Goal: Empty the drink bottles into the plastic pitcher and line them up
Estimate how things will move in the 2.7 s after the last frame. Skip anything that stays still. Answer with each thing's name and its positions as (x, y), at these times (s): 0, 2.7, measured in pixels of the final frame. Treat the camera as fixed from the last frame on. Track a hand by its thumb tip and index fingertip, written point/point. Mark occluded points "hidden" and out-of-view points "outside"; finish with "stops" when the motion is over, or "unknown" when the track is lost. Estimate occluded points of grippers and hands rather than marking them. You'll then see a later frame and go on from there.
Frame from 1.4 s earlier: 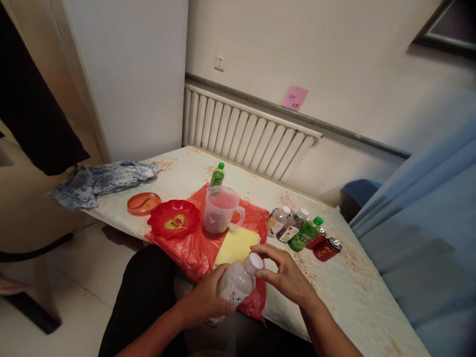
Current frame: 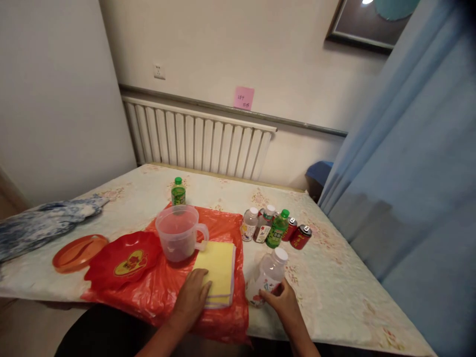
clear bottle with white cap and pastel label: (266, 278) (292, 236)
left hand: (211, 281)/(212, 274) (215, 271)/(214, 267)
right hand: (262, 289)/(267, 278) (288, 248)/(296, 243)

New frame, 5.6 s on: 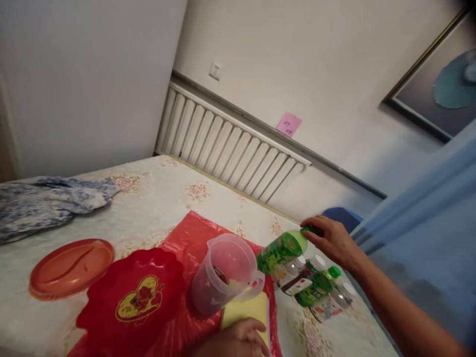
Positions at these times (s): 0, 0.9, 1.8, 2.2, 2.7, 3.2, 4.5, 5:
green tea bottle: (282, 252) (269, 356) outside outside outside (230, 299) (229, 293) (229, 293)
green bottle cap: (307, 231) (296, 309) (251, 311) stops
translucent plastic pitcher: (223, 275) (223, 275) (223, 275) (223, 271) (241, 236) (298, 263) (302, 304) (298, 297)
left hand: (266, 348)/(273, 338) outside/(273, 345) outside outside outside (222, 333)/(236, 284) (217, 322)/(230, 283) unknown
right hand: (306, 230)/(300, 229) (292, 297)/(293, 309) (254, 307)/(252, 296) (255, 276)/(255, 290) (279, 230)/(284, 252) (341, 246)/(355, 272) (326, 269)/(337, 286) (317, 263)/(333, 279)

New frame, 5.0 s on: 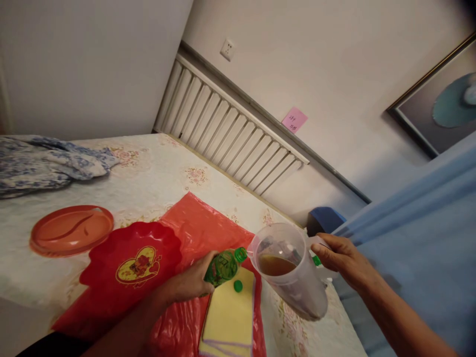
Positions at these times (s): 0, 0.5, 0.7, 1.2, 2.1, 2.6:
right hand: (310, 244)/(320, 259) (306, 240)/(318, 256) (305, 240)/(321, 255) stops

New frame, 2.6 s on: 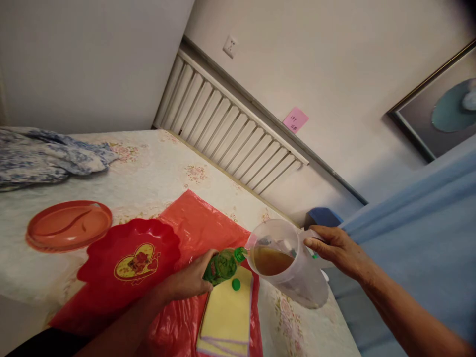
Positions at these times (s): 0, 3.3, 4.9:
green tea bottle: (220, 267) (222, 267) (224, 309)
translucent plastic pitcher: (288, 263) (286, 263) (216, 233)
left hand: (208, 287)/(223, 259) (212, 289)/(226, 259) (210, 350)/(231, 299)
right hand: (302, 238)/(319, 252) (303, 240)/(314, 254) (246, 236)/(243, 243)

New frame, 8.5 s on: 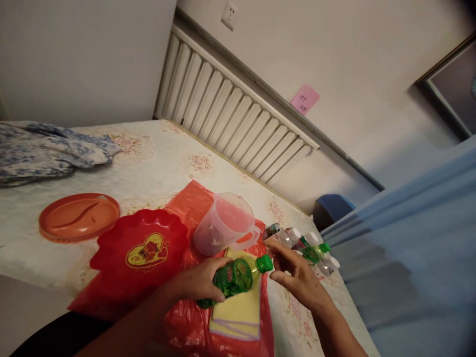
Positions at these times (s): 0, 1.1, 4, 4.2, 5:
green tea bottle: (234, 278) (256, 276) (337, 281) (336, 282) (337, 289)
green bottle cap: (266, 263) (295, 259) (365, 275) (365, 275) (362, 280)
left hand: (221, 301)/(238, 270) (238, 303)/(251, 263) unknown
right hand: (269, 271)/(262, 248) (241, 298)/(250, 273) (320, 290)/(323, 286) (319, 291)/(322, 287) unknown

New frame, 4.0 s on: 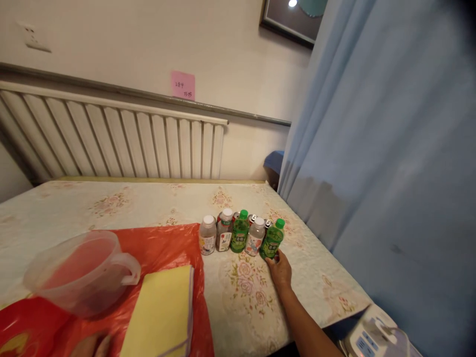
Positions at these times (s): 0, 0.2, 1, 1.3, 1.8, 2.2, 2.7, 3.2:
translucent plastic pitcher: (80, 276) (80, 276) (80, 276) (80, 276) (86, 279) (106, 250) (115, 262) (143, 299)

